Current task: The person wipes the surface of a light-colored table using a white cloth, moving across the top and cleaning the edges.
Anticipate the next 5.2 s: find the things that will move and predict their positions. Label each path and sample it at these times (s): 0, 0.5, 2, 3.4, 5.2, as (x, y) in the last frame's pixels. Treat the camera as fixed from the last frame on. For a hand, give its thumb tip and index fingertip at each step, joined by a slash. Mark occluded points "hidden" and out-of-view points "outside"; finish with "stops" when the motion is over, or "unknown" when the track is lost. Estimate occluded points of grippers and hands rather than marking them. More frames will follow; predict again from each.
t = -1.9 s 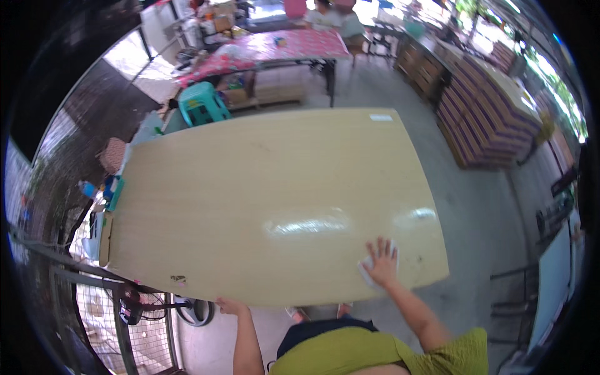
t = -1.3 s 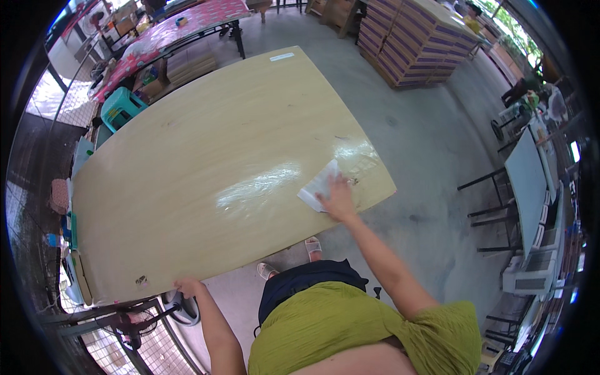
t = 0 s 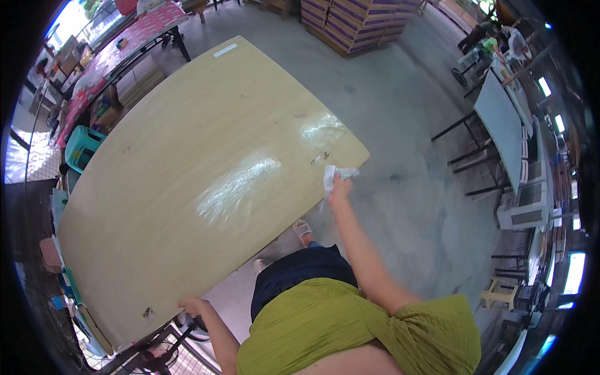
white cloth: (336, 175) (356, 166) (340, 182) (336, 184) (334, 160)
right hand: (333, 175)/(344, 173) (351, 167)/(355, 164) (334, 183)/(335, 185) (330, 181)/(328, 181) (337, 168)/(334, 162)

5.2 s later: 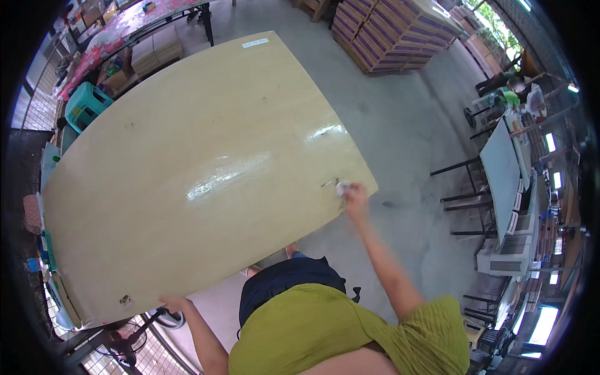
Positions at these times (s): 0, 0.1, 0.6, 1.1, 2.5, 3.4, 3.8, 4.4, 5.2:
white cloth: (344, 188) (354, 182) (350, 170) (334, 186) (336, 185) (339, 179) (345, 178) (329, 177) (325, 186)
right hand: (345, 197)/(343, 191) (355, 186)/(354, 181) (349, 178)/(348, 176) (344, 181)/(344, 179) (342, 181)/(344, 179) (341, 178)/(341, 177) (344, 179)/(344, 179) (327, 181)/(327, 181) (326, 183)/(327, 181)

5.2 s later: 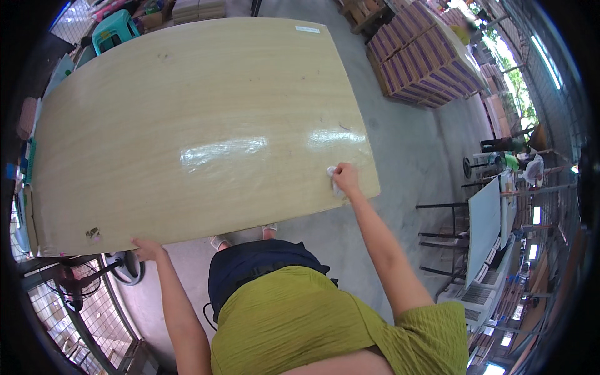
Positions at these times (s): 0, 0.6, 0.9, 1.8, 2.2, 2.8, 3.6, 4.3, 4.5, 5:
white cloth: (333, 174) (338, 171) (337, 169) (333, 173) (335, 168) (332, 174) (334, 170) (367, 175) (365, 183) (380, 178)
right hand: (335, 171)/(336, 171) (338, 171)/(339, 171) (337, 169)/(338, 169) (339, 170)/(340, 170) (338, 169)/(339, 168) (335, 172)/(337, 172) (334, 170)/(335, 169) (372, 173)/(368, 164) (367, 178)/(361, 168) (373, 185)/(379, 174)

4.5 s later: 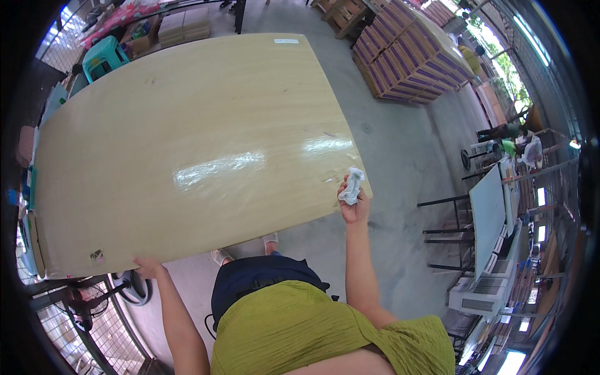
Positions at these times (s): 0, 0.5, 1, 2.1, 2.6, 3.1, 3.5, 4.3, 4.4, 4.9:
white cloth: (352, 187) (366, 180) (337, 180) (332, 186) (332, 165) (335, 180) (327, 169) (313, 170) (329, 183) (313, 168)
left hand: (132, 257)/(132, 266) (128, 258)/(133, 271) (156, 248)/(139, 259) (299, 201)/(289, 184) (301, 198)/(289, 182) (299, 197)/(286, 183) (281, 199)/(261, 190) stops
right hand: (353, 182)/(346, 172) (361, 187)/(365, 176) (340, 184)/(338, 179) (335, 183)/(336, 183) (334, 173)/(335, 172) (336, 180)/(335, 179) (331, 173)/(330, 171) (319, 178)/(320, 176) (324, 184)/(327, 181) (316, 175)/(318, 172)

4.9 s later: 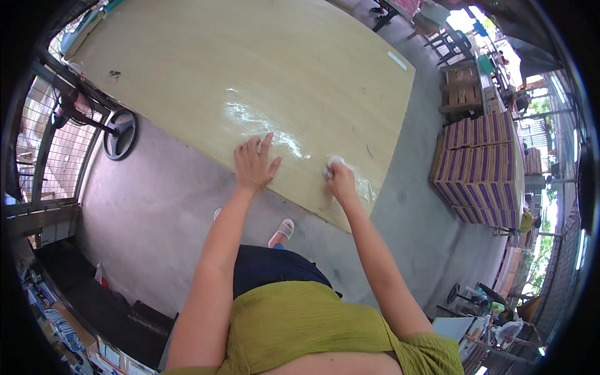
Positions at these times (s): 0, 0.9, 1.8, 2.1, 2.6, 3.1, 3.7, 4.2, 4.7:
white cloth: (332, 166) (331, 169) (366, 184) (342, 187) (357, 204) (327, 204) (344, 210) (344, 207) (324, 214)
left hand: (279, 158)/(271, 133) (277, 157)/(268, 133) (277, 157)/(269, 134) (274, 157)/(269, 133) (278, 158)/(272, 135) (279, 160)/(275, 137) (277, 162)/(275, 138) (289, 162)/(301, 141) (293, 161)/(307, 144)
right hand: (330, 173)/(333, 172) (336, 179)/(338, 176) (355, 190)/(357, 186) (341, 193)/(342, 191) (349, 206)/(351, 203) (323, 210)/(325, 208) (336, 208)/(340, 209) (340, 211)/(342, 211) (314, 213)/(317, 215)

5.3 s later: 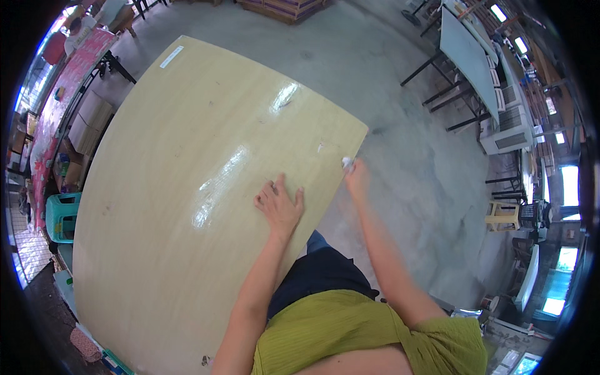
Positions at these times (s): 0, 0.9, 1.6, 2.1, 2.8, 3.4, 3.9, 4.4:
white cloth: (348, 164) (344, 170) (361, 149) (349, 166) (333, 177) (370, 194) (352, 200) (359, 155)
left hand: (300, 191)/(282, 175) (299, 191)/(279, 175) (306, 190)/(285, 173) (303, 191)/(282, 174) (297, 169)/(300, 177) (333, 173)/(323, 163) (333, 189)/(327, 191) (293, 190)/(282, 179)
right hand: (344, 168)/(351, 168) (337, 175)/(347, 181) (354, 150)/(363, 157) (346, 165)/(351, 171) (372, 172)/(370, 173) (383, 182)/(362, 171) (374, 194)/(364, 180) (362, 161)/(366, 149)

